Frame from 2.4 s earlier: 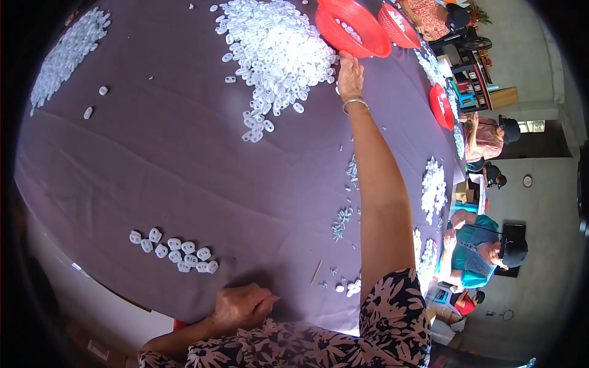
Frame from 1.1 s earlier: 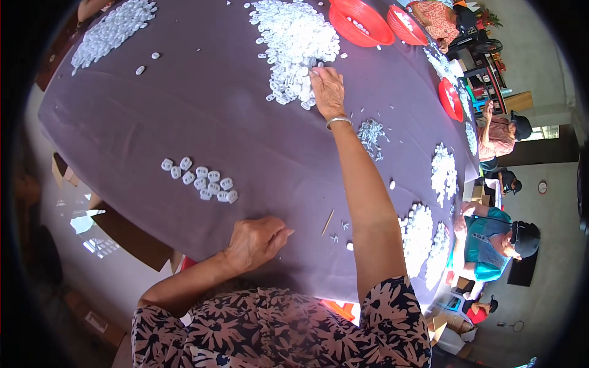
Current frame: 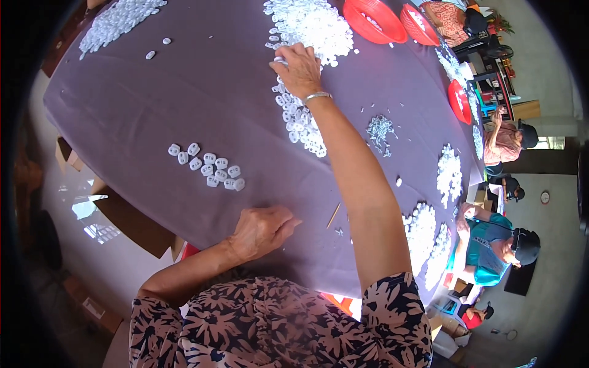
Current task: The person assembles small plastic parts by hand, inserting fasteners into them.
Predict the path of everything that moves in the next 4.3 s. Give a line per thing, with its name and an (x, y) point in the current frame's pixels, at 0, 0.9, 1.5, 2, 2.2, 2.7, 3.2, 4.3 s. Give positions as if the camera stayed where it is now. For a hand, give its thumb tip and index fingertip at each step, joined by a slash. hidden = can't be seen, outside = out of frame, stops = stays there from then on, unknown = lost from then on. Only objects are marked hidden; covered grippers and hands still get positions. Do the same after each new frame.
bunch of white oval plastic parts: (300, 115) (303, 147) (318, 149) (315, 149) (315, 149) (315, 149) (325, 152) (322, 153)
left hand: (295, 222)/(286, 221) (296, 221)/(286, 220) (295, 223)/(285, 223) (297, 229)/(287, 229) (295, 229)/(286, 230) (292, 226)/(283, 225) (286, 204)/(278, 204) (278, 231)/(278, 228)
right hand: (271, 66)/(277, 57) (279, 108)/(292, 94) (295, 124)/(295, 122) (326, 55)/(348, 57) (293, 52)/(326, 49) (298, 76)/(304, 71) (286, 155)/(301, 132) (333, 210)/(339, 206)

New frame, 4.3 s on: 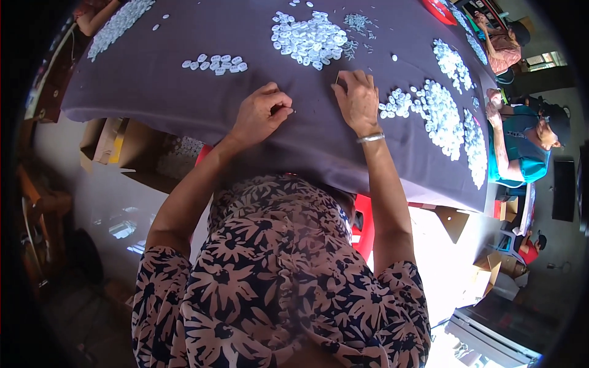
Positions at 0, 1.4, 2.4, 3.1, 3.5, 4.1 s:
thin wooden stick: (337, 80) hidden hidden hidden hidden (422, 140)
small cluster of white plastic parts: (396, 104) (396, 104) (415, 98) (423, 95) (425, 94) hidden
left hand: (288, 108)/(286, 104) (287, 108)/(284, 105) (304, 88)/(303, 84) (304, 88)/(302, 83) (302, 85)/(301, 82) (297, 85)/(296, 84)
right hand: (337, 85)/(341, 80) (416, 111)/(417, 112) (385, 99)/(388, 91) (421, 97)/(423, 95) (396, 78)/(400, 73) (297, 91)/(298, 83)

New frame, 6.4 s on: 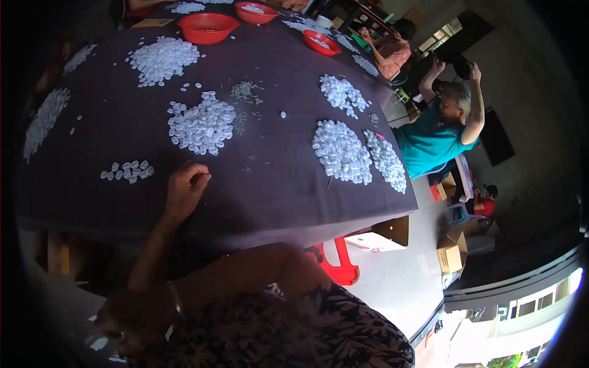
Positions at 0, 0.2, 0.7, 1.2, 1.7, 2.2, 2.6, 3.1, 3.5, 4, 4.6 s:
left hand: (204, 176)/(202, 174) (205, 176)/(200, 176) (197, 159)/(191, 180) (196, 158)/(191, 176) (191, 160)/(189, 159) (186, 161)/(186, 154) (193, 168)/(194, 154) (197, 167)/(192, 151) (196, 165)/(194, 153) (199, 166)/(200, 157) (199, 165)/(200, 155)
right hand: (129, 355)/(124, 344) (135, 300)/(134, 291) (230, 122)/(233, 151) (219, 145)/(220, 141) (210, 155)/(210, 148) (201, 165)/(202, 158) (202, 166)/(201, 161) (205, 162)/(204, 159) (210, 155)/(209, 154) (208, 162)/(208, 159) (206, 162)/(205, 160)

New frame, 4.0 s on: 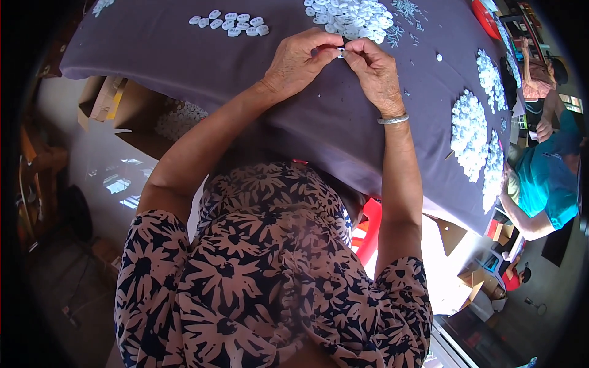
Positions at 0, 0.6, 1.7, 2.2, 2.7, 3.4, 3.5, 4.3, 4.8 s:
left hand: (334, 52)/(340, 43) (335, 50)/(341, 41) (337, 54)/(344, 33) (343, 56)/(351, 40) (336, 51)/(334, 29) (331, 49)/(331, 30) (330, 49)/(330, 31) (334, 48)/(332, 24) (332, 54)/(333, 29)
right hand: (346, 54)/(348, 51) (345, 52)/(344, 49) (353, 53)/(344, 50) (356, 49)/(347, 48) (348, 49)/(343, 49) (332, 58)/(340, 47) (332, 57)/(339, 47) (344, 45)/(337, 39) (343, 47)/(341, 47)

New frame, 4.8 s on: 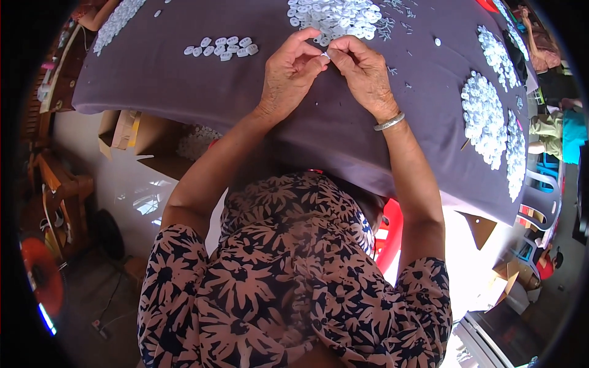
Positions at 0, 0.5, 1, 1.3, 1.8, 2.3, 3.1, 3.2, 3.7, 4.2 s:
small white plastic insert: (325, 55) (322, 56) (327, 58) (331, 61) (337, 63) (338, 62) (336, 65) (335, 64) (333, 61) (293, 32)
small metal screw: hidden hidden hidden (386, 80) (366, 60) (337, 55) (334, 61) (333, 60) (330, 57) hidden
left hand: (323, 60)/(319, 35) (319, 55)/(315, 32) (323, 58)/(317, 35) (328, 61)/(323, 39) (334, 64)/(330, 40) (333, 64)/(330, 40) (332, 64)/(329, 41) (330, 63)/(328, 44) (328, 60)/(323, 51) (294, 35)/(280, 19)
right hand: (332, 50)/(331, 51) (331, 51)/(329, 50) (413, 40)/(414, 42) (389, 79)/(390, 74) (370, 61)/(370, 62) (342, 50)/(336, 48) (335, 54)/(333, 56) (335, 54)/(333, 56) (332, 53)/(331, 55) (338, 48)/(334, 46)

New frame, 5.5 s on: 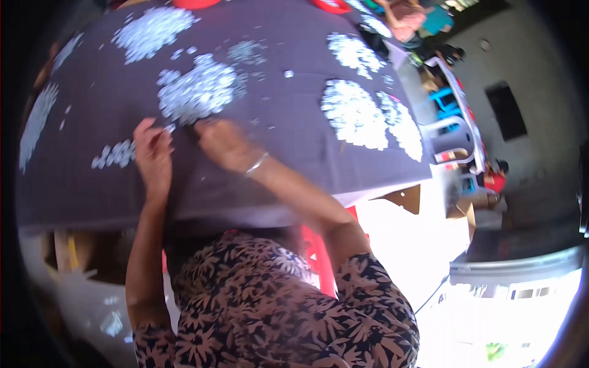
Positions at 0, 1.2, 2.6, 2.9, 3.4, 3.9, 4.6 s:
small white plastic insert: (169, 128) (207, 138) (203, 137) (203, 136) (208, 132) hidden hidden
left hand: (166, 133)/(160, 125) (201, 139)/(194, 120) (199, 140)/(188, 125) (199, 139)/(189, 124) (205, 137)/(197, 124) (189, 138)/(183, 121) (184, 142)/(180, 122)
right hand: (207, 138)/(205, 135) (208, 119)/(210, 126) (201, 129)/(203, 133) (201, 129)/(202, 133) (206, 144)/(208, 128) (194, 152)/(200, 141) (190, 156)/(196, 143)

